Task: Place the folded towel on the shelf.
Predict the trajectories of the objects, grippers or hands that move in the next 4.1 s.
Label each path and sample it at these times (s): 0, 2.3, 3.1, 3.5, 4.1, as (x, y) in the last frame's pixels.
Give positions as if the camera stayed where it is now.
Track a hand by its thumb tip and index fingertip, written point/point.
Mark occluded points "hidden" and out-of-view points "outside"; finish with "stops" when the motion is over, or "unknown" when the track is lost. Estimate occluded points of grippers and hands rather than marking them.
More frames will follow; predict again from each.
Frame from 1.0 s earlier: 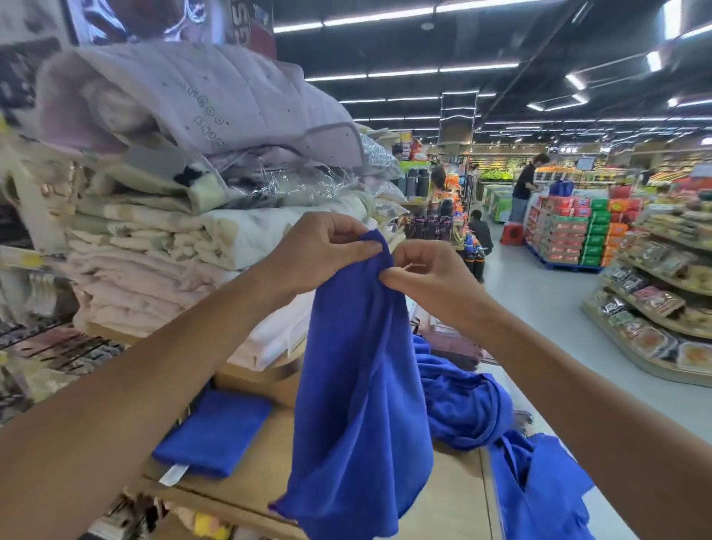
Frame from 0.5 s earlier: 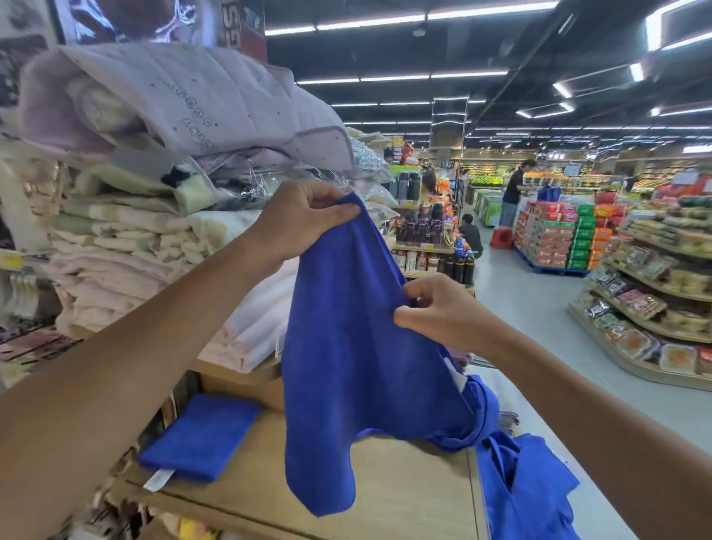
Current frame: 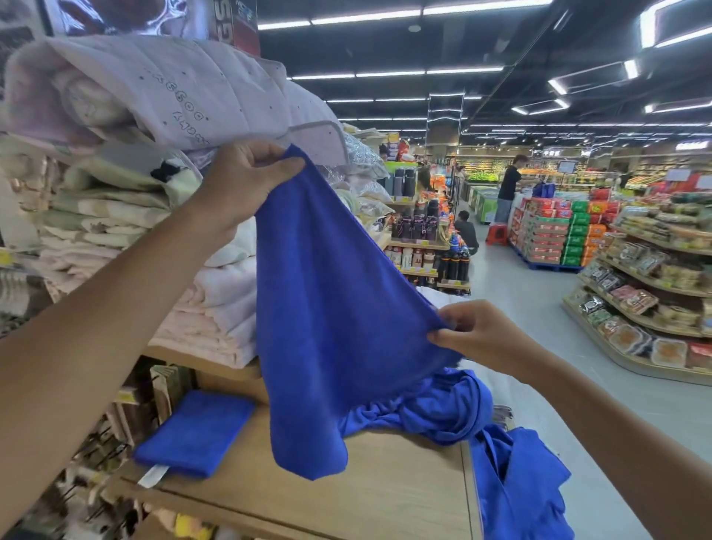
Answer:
blue towel with white tag: (334, 312) (352, 455) (347, 487) (354, 489) (355, 494)
left hand: (300, 160)/(304, 161) (278, 373)/(278, 370) (241, 525)/(256, 514) (317, 467)/(321, 447) (317, 473)/(310, 441)
right hand: (432, 336)/(440, 343) (435, 384)/(435, 383) (443, 539)/outside (338, 483)/(337, 458) (394, 488)/(423, 458)

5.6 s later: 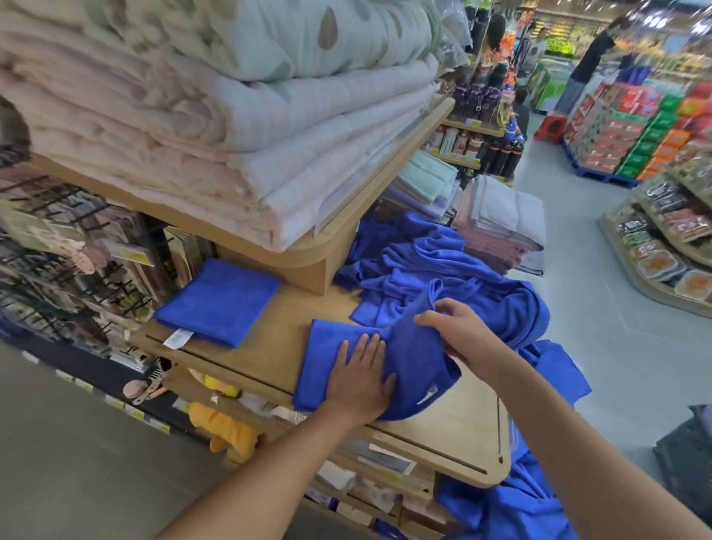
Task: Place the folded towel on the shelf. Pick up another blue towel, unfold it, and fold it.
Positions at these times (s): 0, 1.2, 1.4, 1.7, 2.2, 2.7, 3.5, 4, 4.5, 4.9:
blue towel with white tag: (384, 362) (350, 363) (348, 362) (352, 364) (338, 359) (239, 306) (219, 290) stops
blue towel with white tag: (406, 262) (406, 262) (406, 262) (406, 262) (406, 262) (406, 262) (406, 262) (406, 262) (410, 270) (426, 259)
left hand: (392, 370)/(379, 338) (341, 349)/(334, 319) (341, 352)/(335, 321) (341, 351)/(335, 321) (324, 335)/(284, 311) (218, 309)/(223, 297) (197, 287)/(188, 268) (346, 366)/(346, 342) (367, 371)/(358, 344) (366, 372)/(358, 344)
right hand: (415, 320)/(422, 322) (352, 362)/(370, 333) (352, 363)/(370, 337) (370, 356)/(399, 335) (353, 346)/(353, 336) (272, 288)/(278, 283) (265, 285)/(264, 286) (389, 366)/(390, 350) (454, 280)/(460, 259) (476, 200)/(474, 206)

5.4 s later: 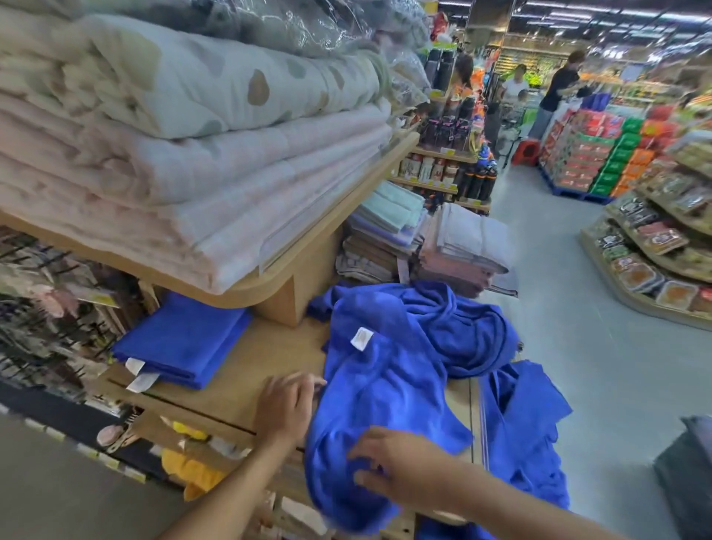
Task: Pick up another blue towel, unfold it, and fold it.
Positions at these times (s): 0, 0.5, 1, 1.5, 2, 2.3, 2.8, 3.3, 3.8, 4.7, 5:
blue towel with white tag: (378, 401) (373, 409) (367, 425) (363, 356) (365, 367) (366, 368) (366, 407) (428, 387) (403, 438) (371, 424) (377, 426)
left hand: (307, 382)/(320, 386) (328, 398)/(325, 401) (310, 397)/(297, 413) (271, 283)/(293, 289) (339, 465)/(339, 442) (335, 422)/(331, 424) (355, 417)/(348, 388) (268, 392)/(271, 402) (320, 348)/(321, 353) (330, 401)/(315, 370) (358, 407)/(357, 387)
right hand: (357, 468)/(349, 457) (427, 406)/(437, 377) (415, 436)/(443, 434) (466, 318)/(449, 315) (386, 450)/(379, 422) (393, 428)/(392, 426) (407, 379)/(409, 384) (453, 327)/(424, 300) (429, 422)/(407, 421) (389, 456)/(388, 463) (392, 459)/(386, 467)

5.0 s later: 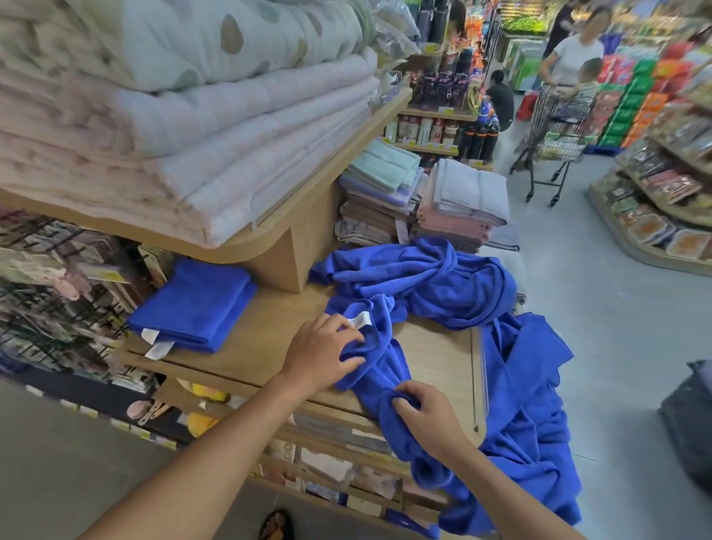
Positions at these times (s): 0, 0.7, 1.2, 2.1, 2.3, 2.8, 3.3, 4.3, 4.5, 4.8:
blue towel with white tag: (380, 373) (415, 373) (413, 369) (379, 310) (386, 281) (410, 210) (408, 178) (354, 399) (339, 425) (353, 375)
left hand: (362, 358)/(360, 340) (355, 240)/(359, 240) (387, 266)/(403, 267) (420, 151)/(437, 159) (444, 83)/(459, 94) outside outside (170, 258)/(193, 248) (214, 309)/(222, 301) (264, 288)/(262, 287)
right hand: (396, 402)/(392, 409) (422, 294)/(408, 290) (397, 273)/(393, 272) (427, 187)/(439, 196) (464, 131)/(465, 151) (492, 131)/(522, 146) (516, 180)/(549, 199) (532, 344)/(528, 343) (471, 354)/(477, 361) (456, 318)/(452, 322)

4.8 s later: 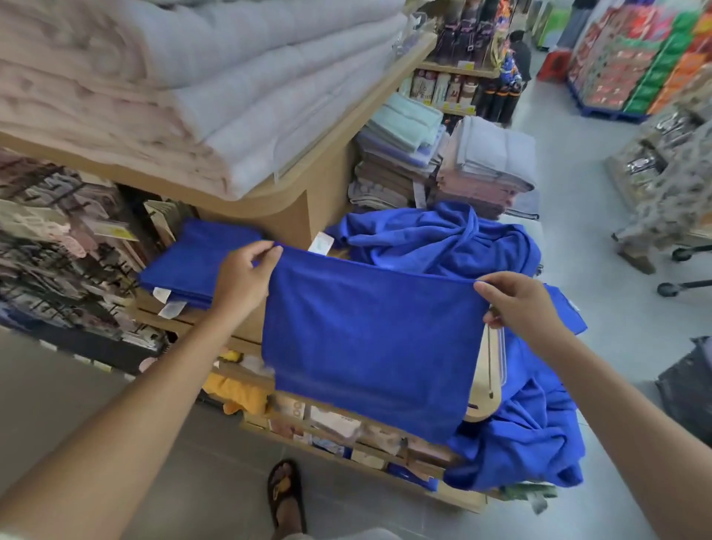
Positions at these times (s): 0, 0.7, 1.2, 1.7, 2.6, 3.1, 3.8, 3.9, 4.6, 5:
blue towel with white tag: (370, 340) (373, 311) (365, 317) (364, 353) (368, 327) (363, 366) (364, 333) stops
left hand: (280, 248)/(276, 248) (293, 223)/(303, 222) (268, 231)/(273, 232) (250, 385)/(262, 369) (277, 278)/(277, 274) (276, 304)/(284, 298) (353, 309)/(357, 282) (350, 314)/(348, 283) (328, 314)/(322, 282) (350, 322)/(351, 286)
right hand: (479, 286)/(475, 289) (466, 224)/(466, 230) (479, 265)/(482, 264) (448, 421)/(455, 420) (460, 301)/(458, 293) (454, 329)/(445, 327) (358, 316)/(369, 295) (360, 319)/(381, 298) (426, 342)/(459, 355) (439, 328)/(445, 337)

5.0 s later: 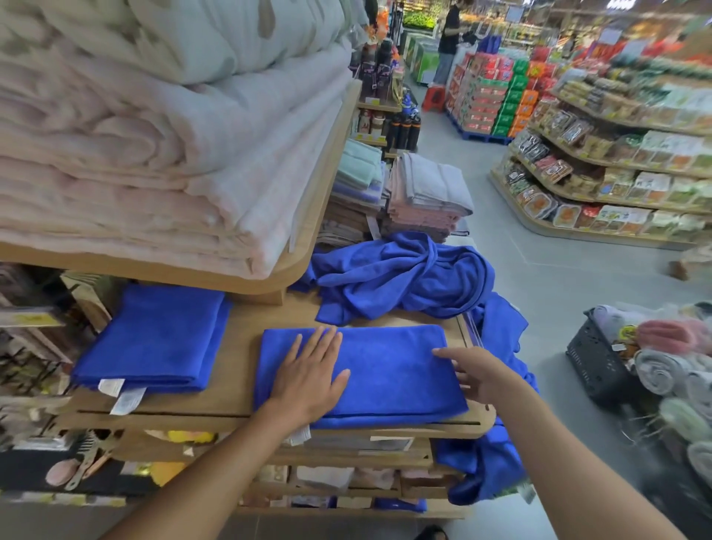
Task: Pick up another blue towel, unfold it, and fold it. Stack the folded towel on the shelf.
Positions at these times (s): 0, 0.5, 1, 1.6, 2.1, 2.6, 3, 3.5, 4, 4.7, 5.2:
blue towel with white tag: (362, 375) (393, 368) (351, 384) (347, 376) (347, 377) (353, 374) (340, 356) (200, 316) (161, 321) (144, 342) (144, 342)
left hand: (345, 368)/(334, 330) (394, 370)/(381, 336) (305, 343)/(322, 339) (336, 342)/(335, 315) (335, 359)/(329, 328) (330, 356)/(331, 331) (299, 325)/(319, 334) (153, 297)/(152, 285) (112, 317)/(94, 298) (332, 354)/(330, 333) (335, 349)/(334, 328)
right hand: (431, 355)/(435, 361) (441, 315)/(438, 313) (323, 333)/(342, 323) (348, 354)/(355, 327) (349, 366)/(361, 333) (360, 357)/(372, 368) (358, 344)/(357, 328) (237, 310)/(232, 292) (189, 323)/(206, 300) (365, 355)/(359, 346) (413, 242)/(416, 254)

